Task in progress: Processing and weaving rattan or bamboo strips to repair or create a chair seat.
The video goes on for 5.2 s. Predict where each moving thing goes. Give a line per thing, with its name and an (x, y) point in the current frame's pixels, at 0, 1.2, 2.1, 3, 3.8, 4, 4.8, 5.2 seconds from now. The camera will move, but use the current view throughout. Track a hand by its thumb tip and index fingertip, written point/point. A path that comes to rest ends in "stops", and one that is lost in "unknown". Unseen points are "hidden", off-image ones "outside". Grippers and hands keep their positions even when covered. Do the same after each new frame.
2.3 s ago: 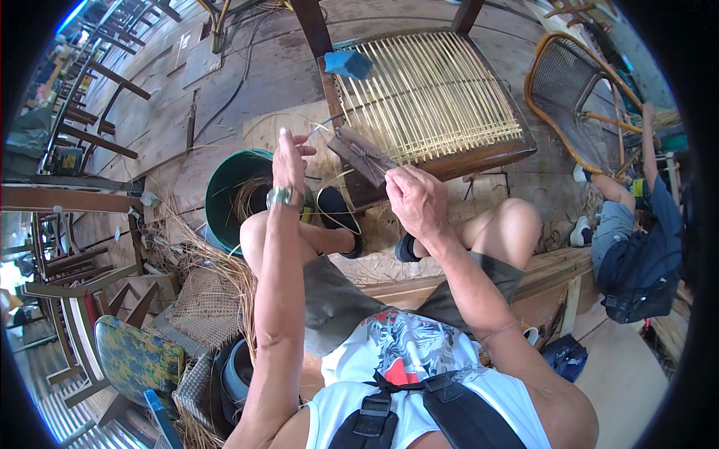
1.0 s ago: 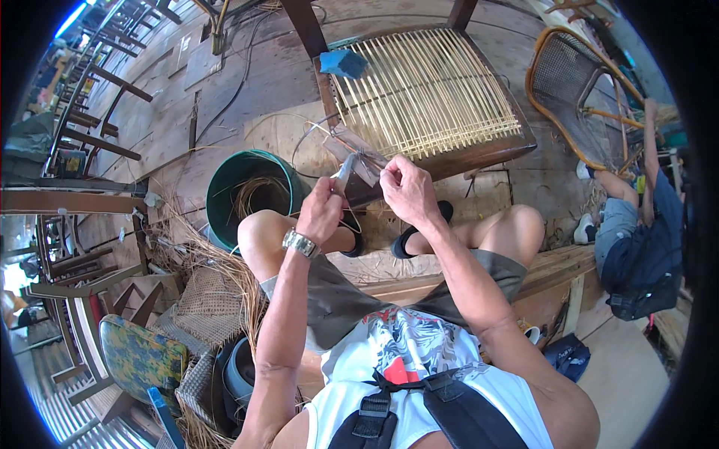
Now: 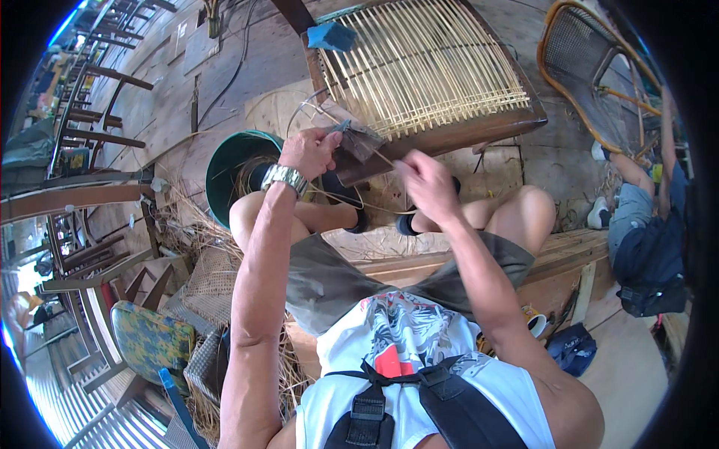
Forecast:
long thin rattan strip: (368, 147) (339, 132) (403, 183) (459, 205) (360, 191) (358, 194) (384, 220) (381, 193)
small metal knife: (337, 128) (329, 130) (331, 128) hidden (152, 162) (160, 175) hidden hidden
left hand: (338, 134)/(333, 148) (331, 135)/(322, 152) (333, 128)/(320, 145) (172, 137)/(165, 140) (171, 182)/(161, 186) (174, 189)/(162, 195) (309, 179)/(312, 156) (308, 187)/(301, 183)
right hand: (398, 164)/(407, 172) (421, 189)/(437, 169) (482, 237)/(483, 235) (479, 233)/(480, 232) (524, 226)/(523, 233) (523, 223)/(522, 228) (446, 223)/(441, 224) (446, 215)/(444, 217)

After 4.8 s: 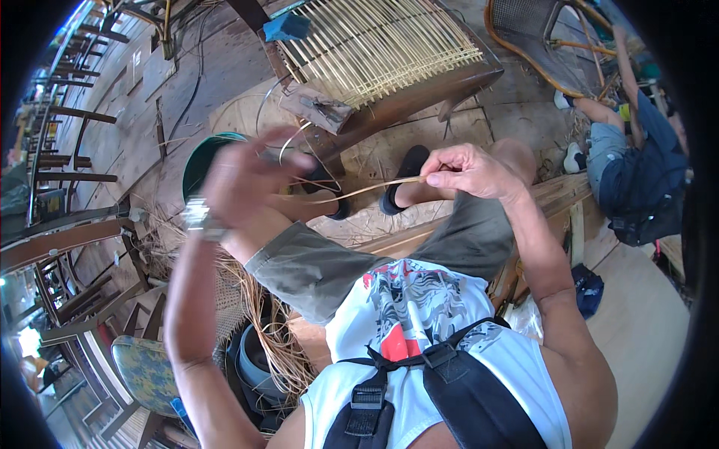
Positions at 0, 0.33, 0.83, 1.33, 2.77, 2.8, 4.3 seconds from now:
long thin rattan strip: (371, 187) (363, 164) (388, 145) (366, 175) (314, 103) (315, 106) (304, 96)
small metal knife: hidden hidden hidden (337, 144) (286, 141) (300, 141) (242, 83)
left hand: (289, 159)/(288, 138) (289, 171)/(281, 169) (48, 198)/(39, 200) (332, 155)/(323, 145) (301, 139)/(328, 149) (304, 136)/(330, 143) (269, 79)/(268, 81)
right hand: (433, 179)/(429, 182) (431, 174)/(430, 177) (425, 139)/(423, 143) (384, 151)/(380, 155) (347, 116)/(340, 123) (345, 120)/(337, 126) (347, 118)/(349, 114)

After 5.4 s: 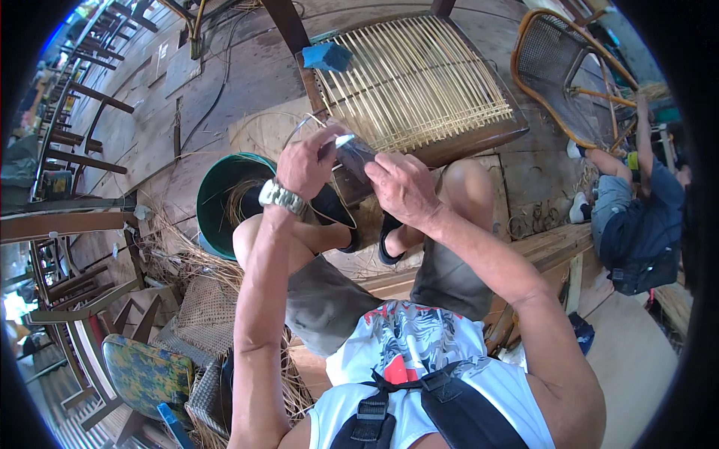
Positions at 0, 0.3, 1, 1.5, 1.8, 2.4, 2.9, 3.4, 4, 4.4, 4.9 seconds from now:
long thin rattan strip: (357, 150) (358, 147) (357, 153) (348, 148) (346, 147) (358, 152) (383, 190) (375, 176) (358, 155) (374, 177) (375, 179)
small metal knife: (337, 143) (330, 135) (326, 136) (299, 133) (330, 156) (338, 148) stops
left hand: (336, 142)/(332, 133) (339, 148)/(338, 141) (340, 146)/(333, 141) (313, 149)/(301, 145) (323, 164)/(320, 170) (333, 155)/(327, 162) (323, 156)/(317, 160) stops
right hand: (377, 177)/(375, 173) (380, 172)/(379, 167) (374, 172)/(377, 172) (373, 170)/(373, 179) (372, 173)/(374, 182) (389, 185)/(390, 192) (442, 220)/(445, 194) (414, 216)/(418, 213) (374, 178)/(380, 182) (419, 212)/(426, 192) (409, 210)/(414, 216)

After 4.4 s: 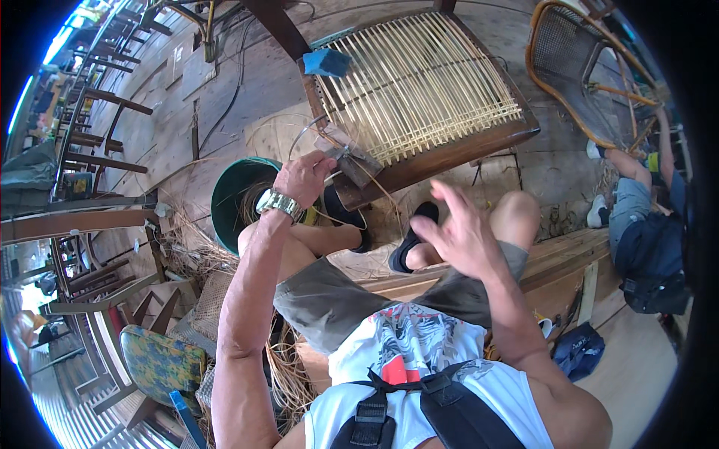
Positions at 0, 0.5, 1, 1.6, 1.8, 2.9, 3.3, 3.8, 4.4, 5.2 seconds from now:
long thin rattan strip: (376, 183) (380, 184) (364, 164) (361, 167) (363, 164) (389, 205) (368, 169) (381, 188) (390, 198) (376, 179)
left hand: (333, 162)/(326, 165) (334, 160)/(328, 164) (338, 161)/(330, 164) (336, 157)/(329, 160) (338, 154)/(326, 163) (343, 151)/(330, 159) stops
right hand: (419, 219)/(430, 198) (414, 215)/(420, 221) (376, 181)/(384, 193) (375, 180)/(378, 194) (373, 178)/(376, 194) (447, 234)/(446, 225) (376, 181)/(380, 199) (417, 223)/(419, 214) (431, 253)/(438, 256) (391, 198)/(402, 186)

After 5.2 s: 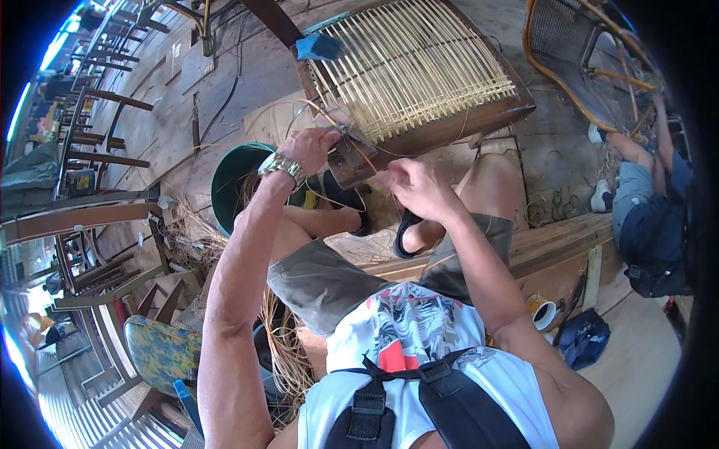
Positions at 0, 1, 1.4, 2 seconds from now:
long thin rattan strip: (365, 158) (356, 150) (377, 176) (353, 145)
right hand: (380, 176)/(393, 165) (368, 157)/(370, 171) (418, 217)/(420, 227) (371, 161)/(384, 173)

